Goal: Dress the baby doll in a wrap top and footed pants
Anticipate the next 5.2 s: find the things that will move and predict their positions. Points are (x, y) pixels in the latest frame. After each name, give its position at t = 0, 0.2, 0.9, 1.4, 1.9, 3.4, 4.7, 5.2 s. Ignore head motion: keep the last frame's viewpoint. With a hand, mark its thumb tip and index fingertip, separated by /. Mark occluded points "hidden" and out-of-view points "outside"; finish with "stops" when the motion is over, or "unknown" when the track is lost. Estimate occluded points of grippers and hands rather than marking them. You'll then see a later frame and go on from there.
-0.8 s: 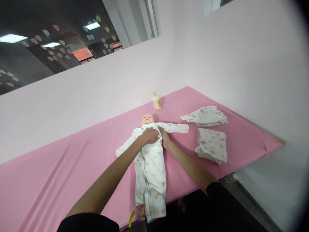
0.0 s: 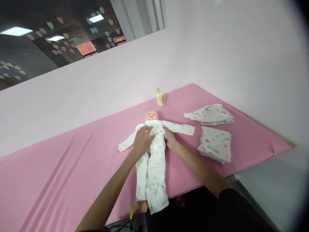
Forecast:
white printed baby pants: (153, 166) (153, 169) (151, 171) (151, 174) (147, 175) (154, 172) (153, 179) (153, 179)
white printed baby top: (154, 125) (154, 125) (154, 125) (154, 125) (154, 125) (154, 127) (151, 131) (154, 133)
left hand: (154, 135)/(153, 130) (141, 164)/(138, 158) (135, 204)/(140, 198) (132, 217)/(136, 212) (124, 181)/(129, 171) (135, 133)/(135, 132) (137, 150)/(138, 151) (137, 148)/(137, 147)
right hand: (163, 126)/(161, 128) (167, 138)/(167, 138) (171, 210)/(163, 209) (171, 214)/(163, 215) (165, 163)/(163, 164) (141, 130)/(142, 128) (163, 127)/(162, 126) (172, 138)/(172, 140)

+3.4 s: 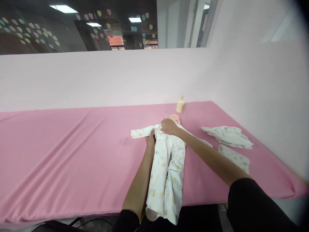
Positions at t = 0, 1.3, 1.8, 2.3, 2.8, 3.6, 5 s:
white printed baby top: (172, 130) (170, 132) (171, 135) (171, 136) (172, 134) (170, 137) (176, 137)
left hand: (155, 129)/(154, 129) (157, 145)/(157, 146) (157, 143)/(157, 142) (156, 148)/(158, 147) (170, 144)/(169, 147) (160, 148)/(162, 149) (168, 129)/(170, 131)
right hand: (162, 128)/(163, 126) (186, 132)/(185, 130) (190, 145)/(190, 146) (187, 153)/(185, 155) (179, 146)/(179, 148) (179, 154)/(176, 153) (171, 126)/(171, 125)

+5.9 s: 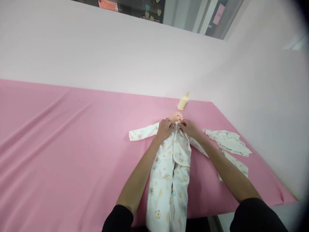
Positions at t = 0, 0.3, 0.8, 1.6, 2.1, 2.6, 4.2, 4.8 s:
white printed baby top: (175, 142) (174, 141) (174, 143) (174, 145) (172, 144) (172, 143) (187, 136) (191, 140)
left hand: (173, 124)/(175, 127) (173, 124)/(174, 127) (172, 126)/(173, 129) (175, 131)/(172, 135) (175, 130)/(169, 134) (174, 132)/(169, 135) (161, 129)/(161, 131) (160, 123)/(154, 125)
right hand: (181, 124)/(183, 128) (178, 128)/(181, 129) (178, 132)/(176, 131) (181, 130)/(181, 134) (177, 138)/(182, 140) (179, 142)/(179, 143) (201, 135)/(202, 138) (198, 135)/(198, 137)

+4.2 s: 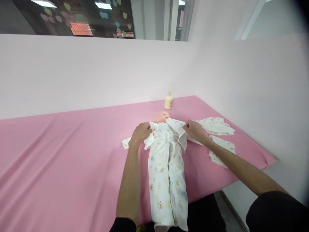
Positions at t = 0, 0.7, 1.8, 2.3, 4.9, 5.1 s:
white printed baby top: (174, 131) (180, 133) (177, 135) (178, 136) (187, 137) (188, 135)
baby doll: (164, 138) (164, 138) (162, 138) (170, 136) stops
left hand: (150, 130)/(150, 132) (149, 126)/(145, 128) (136, 134)/(132, 139) (132, 140)/(132, 141) (179, 131)/(179, 127) (178, 132)/(178, 127)
right hand: (187, 127)/(188, 129) (186, 127)/(187, 129) (150, 137)/(144, 131) (157, 131)/(151, 124) (200, 134)/(202, 134) (208, 127)/(207, 125)

